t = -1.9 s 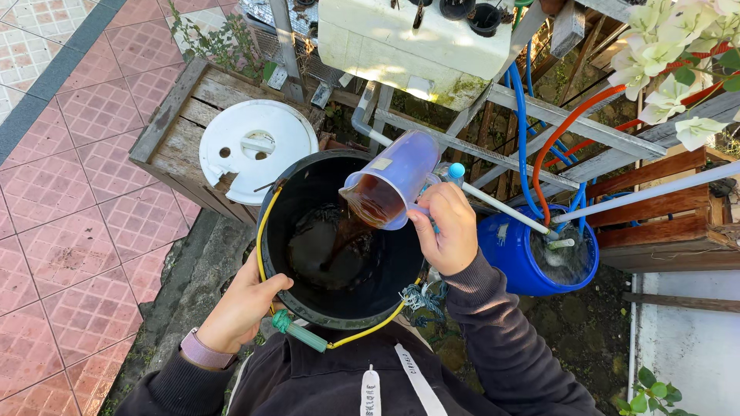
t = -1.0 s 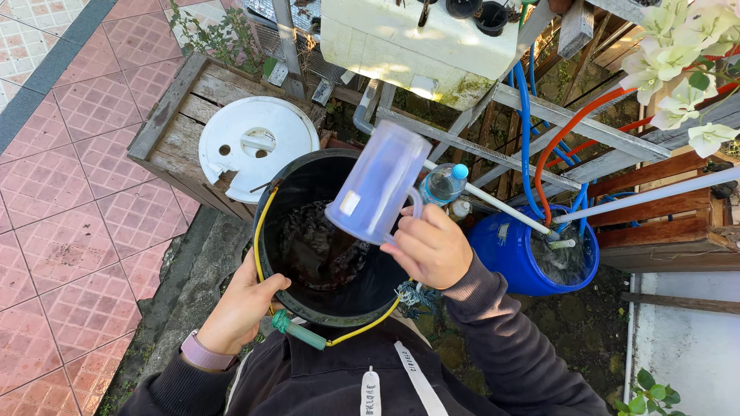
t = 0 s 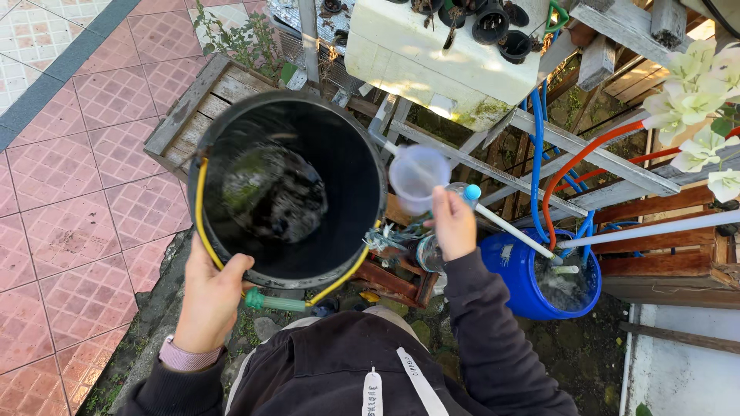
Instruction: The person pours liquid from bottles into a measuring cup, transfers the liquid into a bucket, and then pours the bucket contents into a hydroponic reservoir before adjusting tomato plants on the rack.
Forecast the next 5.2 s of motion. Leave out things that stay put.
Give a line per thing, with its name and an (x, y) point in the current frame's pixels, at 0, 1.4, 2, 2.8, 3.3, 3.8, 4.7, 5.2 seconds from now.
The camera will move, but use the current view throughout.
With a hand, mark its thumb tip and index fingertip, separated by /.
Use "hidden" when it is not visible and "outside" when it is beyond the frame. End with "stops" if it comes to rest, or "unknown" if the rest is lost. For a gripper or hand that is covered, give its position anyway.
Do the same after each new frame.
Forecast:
black bucket with yellow handle: (288, 191) (243, 179) (246, 169) (251, 163) (253, 158) (253, 154) (244, 146) (241, 144)
translucent plastic measuring cup: (419, 177) (346, 209) (338, 212) (329, 211) (326, 211) (321, 209) (312, 208) (310, 208)
left hand: (248, 258)/(230, 220) (168, 183)/(140, 147) (180, 168)/(158, 116) (184, 160)/(175, 100) (188, 151)/(183, 92) (190, 144)/(191, 82) (190, 134)/(194, 71) (191, 133)/(191, 67)
right hand: (439, 190)/(429, 203) (360, 218)/(353, 224) (350, 220)/(347, 231) (342, 218)/(338, 228) (339, 217)/(334, 225) (335, 214)/(332, 226) (324, 211)/(320, 221) (319, 210)/(319, 223)

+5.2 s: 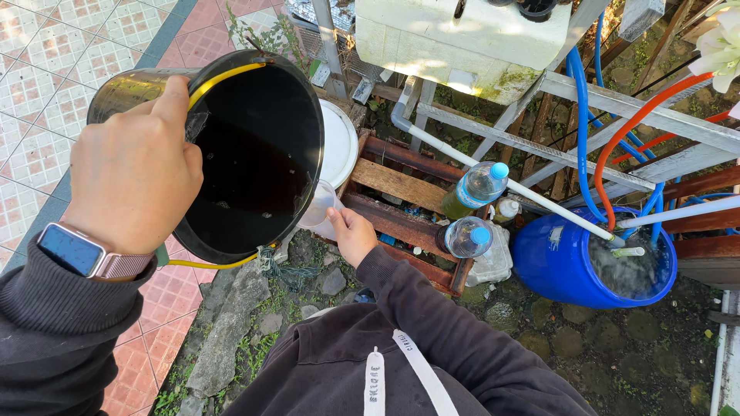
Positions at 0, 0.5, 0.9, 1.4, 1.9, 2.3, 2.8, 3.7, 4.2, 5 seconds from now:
black bucket with yellow handle: (231, 150) (235, 146) (236, 142) (235, 141) (236, 139) (235, 132) (235, 128) (238, 83) (236, 65) (261, 48)
translucent plastic measuring cup: (321, 208) (322, 207) (321, 206) (317, 208) (316, 207) (315, 205) (311, 206) (319, 192) (325, 189) (342, 180)
left hand: (182, 145)/(175, 82) (189, 142)/(184, 77) (191, 140)/(188, 75) (193, 139)/(194, 74) (196, 134)/(202, 77) (203, 139)/(208, 78) (216, 130)/(220, 81) (213, 138)/(245, 83) (209, 141)/(241, 100) (192, 124)/(217, 67)
right hand: (330, 210)/(332, 223) (331, 209)/(330, 218) (331, 208)/(329, 216) (327, 209)/(324, 213) (326, 210)/(323, 217) (327, 209)/(324, 220) (324, 210)/(322, 227) (336, 195)/(325, 200) (344, 194)/(332, 199) (365, 189)/(350, 193)

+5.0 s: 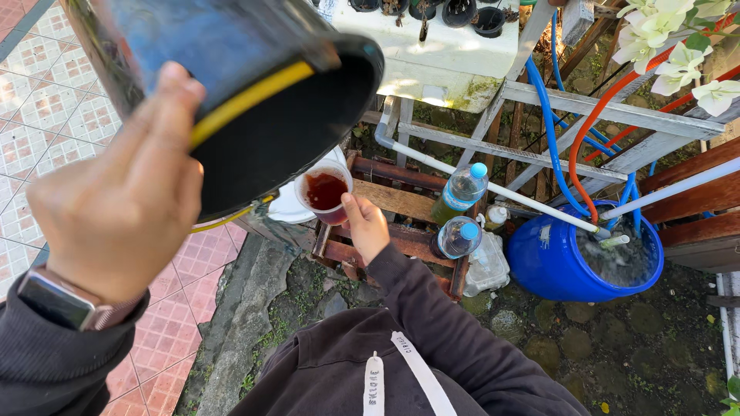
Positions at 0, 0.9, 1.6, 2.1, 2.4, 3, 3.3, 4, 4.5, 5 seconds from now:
black bucket with yellow handle: (231, 75) (323, 217) (355, 230) (352, 232) (351, 239) (349, 253) (347, 256) (347, 257) (342, 265) (423, 292)
translucent plastic measuring cup: (325, 192) (446, 167) (431, 168) (408, 174) (396, 185) (381, 210) (380, 227) (382, 227) (398, 230) (523, 277)
left hand: (174, 149)/(192, 95) (266, 217)/(250, 194) (303, 234)/(290, 215) (299, 245)/(288, 229) (304, 252)/(292, 238) (312, 266)/(302, 253) (308, 269)/(299, 256) (306, 270)/(296, 255) (290, 273)/(284, 253) (365, 288)/(363, 255)
right hand: (348, 198)/(334, 203) (476, 184)/(461, 188) (436, 189)/(454, 201) (407, 206)/(426, 213) (393, 222)/(412, 226) (379, 254)/(392, 254) (381, 265)/(395, 265) (378, 267)/(388, 264) (385, 277)/(405, 277) (496, 329)/(524, 343)

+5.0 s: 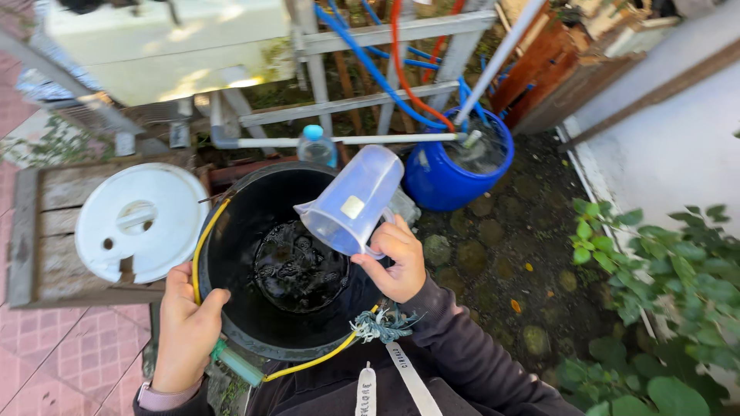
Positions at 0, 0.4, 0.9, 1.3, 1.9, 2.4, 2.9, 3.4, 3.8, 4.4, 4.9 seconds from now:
black bucket with yellow handle: (291, 261) (439, 263) (547, 238) (565, 175) (529, 102) (541, 61) (556, 47) (560, 49) (560, 38) (554, 20) (561, 7)
translucent plastic measuring cup: (353, 201) (525, 225) (649, 211) (647, 160) (576, 126) (558, 105) (565, 92) (557, 96) (551, 90) (540, 92) (533, 92)
left hand: (225, 289)/(209, 260) (383, 261)/(371, 247) (494, 236)/(496, 217) (517, 174)/(520, 158) (492, 98)/(491, 87) (510, 65)/(509, 51) (528, 53)/(527, 38) (533, 49)/(534, 35) (534, 37)/(537, 22) (533, 21)/(535, 11) (546, 9)/outside
right hand: (353, 258)/(379, 256) (511, 272)/(532, 280) (646, 249)/(639, 253) (653, 187)/(642, 191) (587, 142)/(578, 152) (571, 109)/(567, 125) (579, 93)/(577, 109) (570, 101)/(565, 113) (562, 94)/(558, 107) (554, 96)/(545, 106) (545, 96)/(540, 109)

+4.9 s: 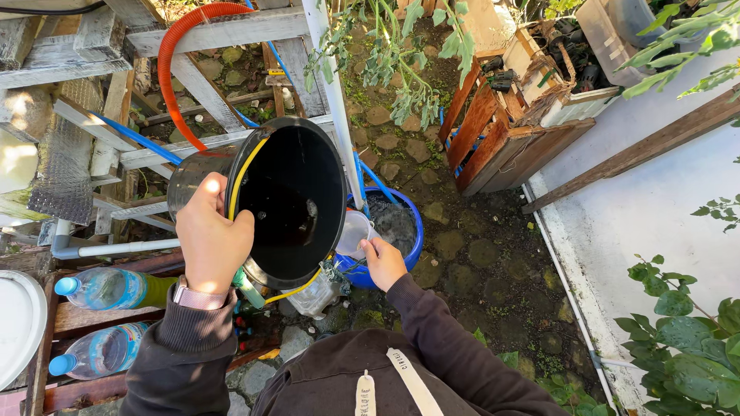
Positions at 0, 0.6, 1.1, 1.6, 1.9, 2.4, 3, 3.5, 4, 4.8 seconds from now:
black bucket with yellow handle: (272, 202) (268, 197) (266, 195) (268, 195) (269, 193) (271, 193) (280, 190) (283, 188) (290, 182) (306, 172)
left hand: (240, 212)/(233, 196) (247, 207)/(239, 195) (254, 206)/(244, 188) (255, 205)/(247, 181) (260, 207)/(250, 181) (265, 207)/(256, 192) (278, 208)/(272, 187) (284, 208)/(281, 188) (301, 214)/(296, 195) (317, 241)/(316, 233)
right hand: (363, 243)/(365, 251) (354, 244)/(357, 253) (349, 245)/(352, 255) (348, 245)/(350, 252) (349, 245)/(350, 255) (348, 248)/(349, 257) (352, 250)/(351, 258) (351, 249)/(351, 260) (353, 250)/(353, 262) (358, 247)/(357, 262)

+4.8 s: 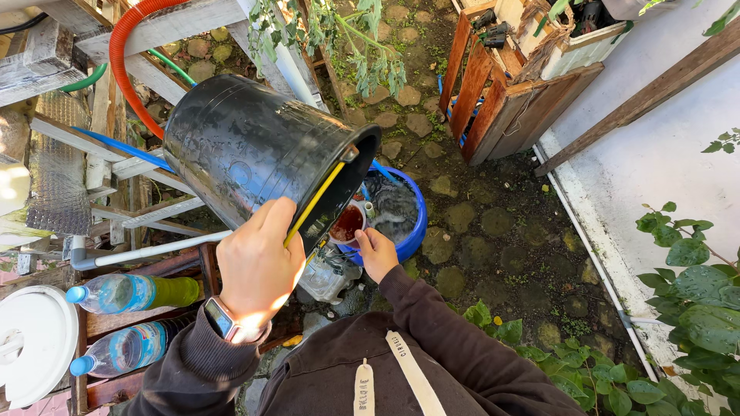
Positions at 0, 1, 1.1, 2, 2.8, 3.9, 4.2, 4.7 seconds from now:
black bucket with yellow handle: (271, 162) (270, 156) (270, 156) (280, 214) (333, 260) (343, 263) stops
translucent plastic measuring cup: (347, 223) (351, 220) (351, 219) (392, 206) (427, 196) (451, 168) (452, 174) (450, 175)
left hand: (293, 231)/(288, 223) (293, 245)/(286, 246) (293, 245)/(287, 246) (234, 246)/(224, 243) (303, 279)/(298, 272) (313, 280)/(308, 273) stops
right hand: (358, 231)/(359, 246) (363, 231)/(363, 244) (364, 230)/(364, 243) (408, 220)/(402, 227) (436, 206)/(444, 214) (450, 182)/(459, 188) (451, 191)/(460, 196) (447, 194)/(457, 198)

